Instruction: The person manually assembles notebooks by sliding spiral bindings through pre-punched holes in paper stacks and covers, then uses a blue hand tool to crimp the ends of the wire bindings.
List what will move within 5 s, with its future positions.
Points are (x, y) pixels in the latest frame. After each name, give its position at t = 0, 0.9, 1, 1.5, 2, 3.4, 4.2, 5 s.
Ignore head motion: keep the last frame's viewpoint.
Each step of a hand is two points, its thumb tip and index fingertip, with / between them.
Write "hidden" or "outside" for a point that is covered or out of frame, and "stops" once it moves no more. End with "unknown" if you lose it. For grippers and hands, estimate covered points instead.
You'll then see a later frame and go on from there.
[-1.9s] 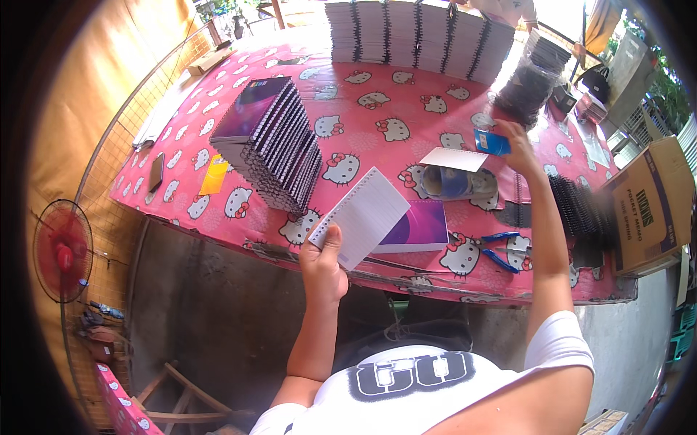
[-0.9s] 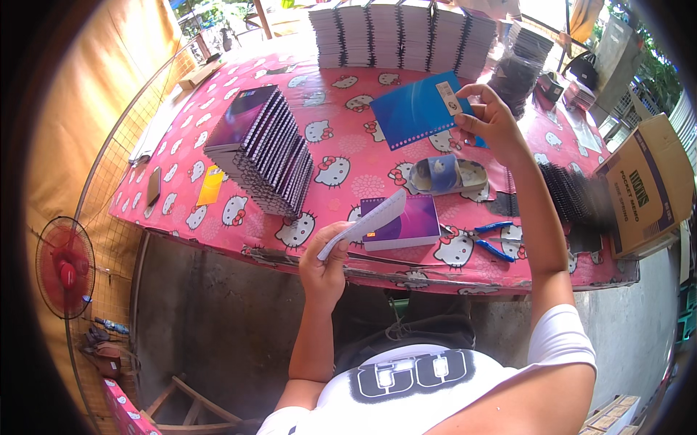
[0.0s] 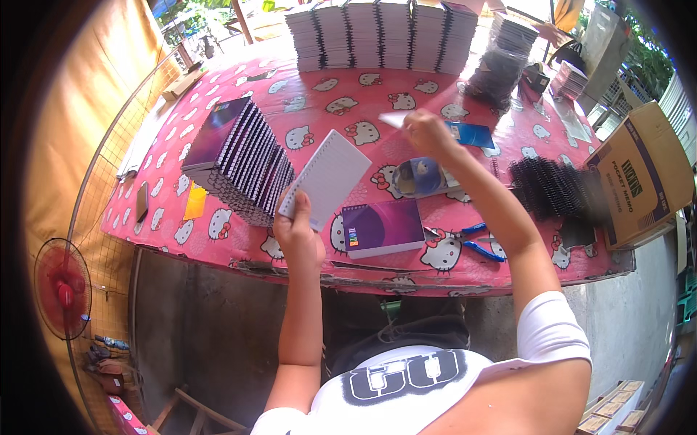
white lined punched paper stack: (326, 177) (332, 167) (339, 167) (339, 167) (341, 164) hidden (326, 168) (326, 168)
blue punched cover with white reverse: (396, 120) (397, 147) (397, 147) (397, 147) (397, 147) (315, 186) (361, 169) (352, 180)
blue punched cover with barcode: (472, 135) (461, 139) (465, 138) (392, 141) (399, 147) (361, 170) (406, 138) (297, 212)
left hand: (290, 200)/(292, 189) (316, 162)/(308, 158) (319, 162)/(306, 159) (327, 165)/(315, 161) (332, 168)/(317, 160) (305, 187)/(294, 165) (340, 168)/(327, 153) (276, 227)/(256, 207)
right hand: (395, 133)/(400, 125) (455, 144)/(451, 120) (455, 140)/(452, 118) (404, 131)/(418, 125) (407, 144)/(414, 134) (396, 156)/(403, 144) (431, 143)/(445, 125) (365, 253)/(346, 243)

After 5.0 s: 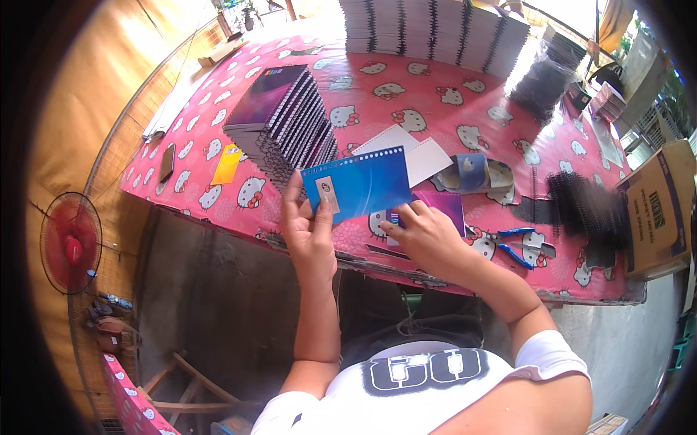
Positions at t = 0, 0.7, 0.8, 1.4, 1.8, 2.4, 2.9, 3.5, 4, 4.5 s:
blue punched cover with barcode: (356, 185) (314, 220) (307, 223) (314, 220) (412, 205) (413, 198) (419, 193) (346, 170) (397, 198) (407, 210)
purple unbound notebook: (439, 210) (439, 210) (439, 210) (395, 216) (486, 173) (464, 190) (493, 180) (454, 158) (437, 216) hidden
left hand: (326, 198)/(306, 174) (306, 225)/(311, 206) (304, 226)/(318, 220) (303, 226)/(343, 224) (390, 214)/(374, 186) (406, 202)/(421, 194) (385, 207)/(385, 201) (313, 201)/(322, 181) (361, 212)/(361, 202) (378, 210)/(364, 203)
right hand: (409, 239)/(391, 225) (404, 235)/(390, 225) (404, 236)/(390, 227) (406, 226)/(398, 219) (528, 182)/(533, 166) (512, 216)/(522, 196) (519, 208)/(528, 189) (477, 188)/(483, 177) (406, 247)/(402, 240) (401, 257)/(397, 247)

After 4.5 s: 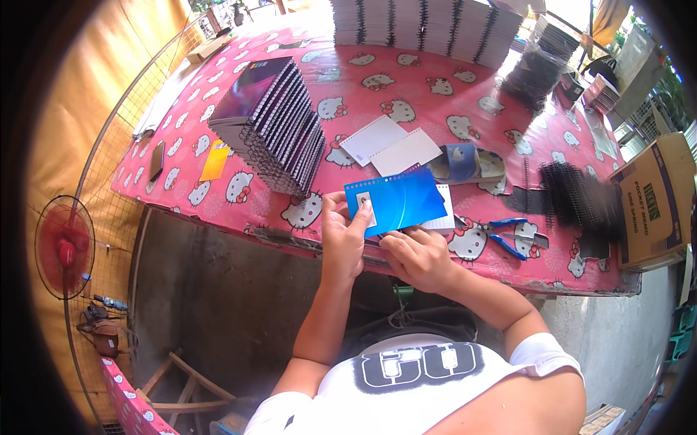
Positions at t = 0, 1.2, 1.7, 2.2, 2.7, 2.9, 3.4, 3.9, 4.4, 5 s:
blue punched cover with white reverse: (406, 152) (406, 152) (406, 152) (402, 159) (439, 101) (414, 113) (390, 110) (385, 126) (415, 75) (392, 128)
blue punched cover with barcode: (395, 201) (383, 182) (332, 169) (345, 110) (370, 137) (375, 140) (384, 140) (383, 136) (367, 125) (367, 136)
purple unbound notebook: hidden (392, 229) (410, 199) stops
left hand: (366, 202)/(351, 195) (353, 200)/(330, 180) (304, 188)/(295, 170) (337, 138)/(330, 105) (362, 158)/(360, 142) (367, 162)/(361, 141) (372, 162)/(348, 118) (372, 142)/(354, 118) (360, 133)/(350, 130) (366, 141)/(343, 124)
right hand: (390, 249)/(385, 240) (401, 235)/(397, 222) (388, 238)/(384, 223) (413, 143)/(422, 121) (450, 83)/(450, 75) (421, 96)/(419, 88) (392, 112)/(390, 107) (401, 144)/(395, 130) (424, 80)/(423, 78) (391, 118)/(398, 111)

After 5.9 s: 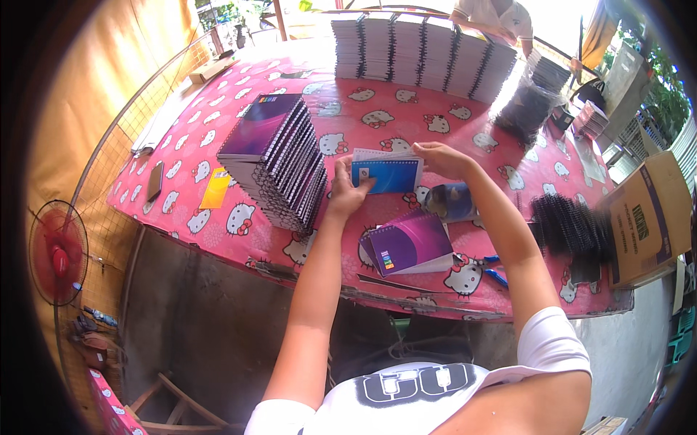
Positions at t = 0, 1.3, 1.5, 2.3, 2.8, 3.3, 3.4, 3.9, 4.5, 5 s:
white lined punched paper stack: (376, 156) (382, 161) (383, 161) (389, 167) hidden hidden hidden hidden hidden hidden
blue punched cover with barcode: (386, 176) (383, 176) (382, 175) (389, 178) (399, 167) (448, 154) (485, 141) (503, 162) stops
purple unbound notebook: (411, 243) (411, 243) (411, 243) (411, 243) (411, 243) (411, 243) (411, 243) (411, 243) (428, 244) (435, 234)
left hand: (375, 175)/(361, 154) (381, 182)/(356, 154) (377, 166)/(352, 146) (381, 170)/(375, 166) (381, 178)/(381, 172) (405, 180)/(391, 159) (396, 187)/(383, 164) (366, 242)/(360, 223) (380, 242)/(375, 225) (400, 247)/(385, 205)
right hand: (416, 150)/(410, 148) (402, 184)/(403, 160) (401, 182)/(404, 159) (402, 182)/(410, 166) (418, 175)/(428, 166) (467, 151)/(471, 142) (492, 140)/(496, 137) (434, 228)/(451, 210) (446, 239)/(451, 228) (439, 247)/(459, 231)

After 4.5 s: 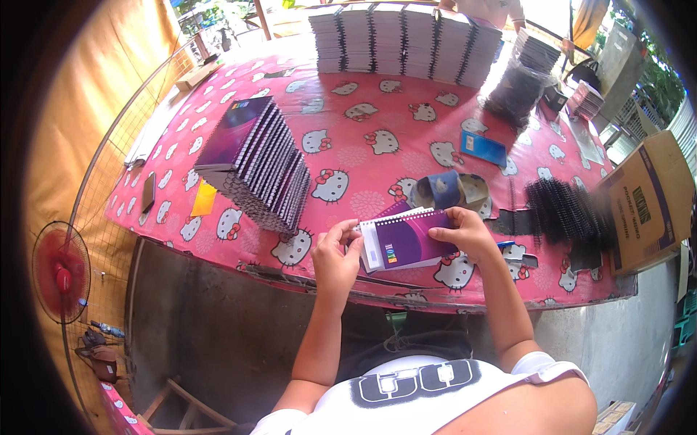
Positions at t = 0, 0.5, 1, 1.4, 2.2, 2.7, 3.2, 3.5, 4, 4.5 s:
purple unbound notebook: (408, 239) (410, 230) (399, 234) (403, 231) (404, 233) (401, 234) (405, 225) (411, 233) (394, 241) (389, 228)
worn slipper with blue strap: (450, 192) (450, 192) (450, 192) (450, 192) (450, 192) (450, 192) (481, 203) (467, 177) (469, 181) (475, 189)
black spiral binding coil: (512, 201) (512, 201) (512, 201) (480, 205) (458, 229) (451, 234) (470, 236) (464, 234) (448, 238) (417, 223)
left hand: (361, 240)/(355, 223) (379, 244)/(357, 204) (410, 237)/(406, 226) (414, 234)/(415, 218) (417, 238)/(415, 226) (411, 240)/(410, 227) (415, 235)/(404, 221) (407, 230)/(392, 216) (393, 239)/(380, 231) (392, 230)/(383, 217)
right hand: (429, 232)/(436, 220) (420, 241)/(439, 224) (443, 223)/(448, 210) (491, 198)/(489, 187) (448, 234)/(444, 223) (453, 214)/(454, 200) (464, 205)/(463, 184) (458, 202)/(455, 183) (482, 196)/(486, 176) (414, 224)/(432, 161)

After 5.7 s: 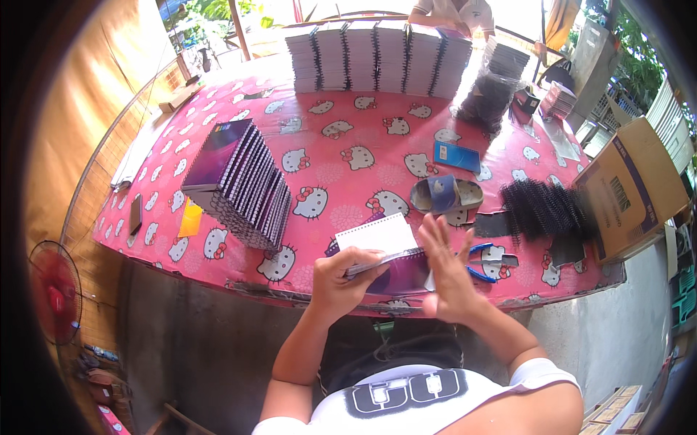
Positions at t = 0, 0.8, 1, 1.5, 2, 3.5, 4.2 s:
purple unbound notebook: (390, 272) (381, 246) (381, 253) (383, 248) stops
black spiral binding coil: (401, 256) (401, 235) (401, 242) (403, 240) (410, 239) (392, 235) (388, 236)
left hand: (382, 264)/(379, 256) (375, 245)/(367, 222) (385, 251)/(367, 235) (390, 248)/(370, 239) (390, 247)/(371, 238) (387, 246)/(369, 238) (385, 245)/(369, 239)
right hand: (411, 292)/(425, 222) (428, 245)/(425, 224) (423, 248)/(423, 233) (428, 254)/(427, 226) (434, 244)/(431, 226) (431, 242)/(433, 232) (405, 224)/(405, 211)

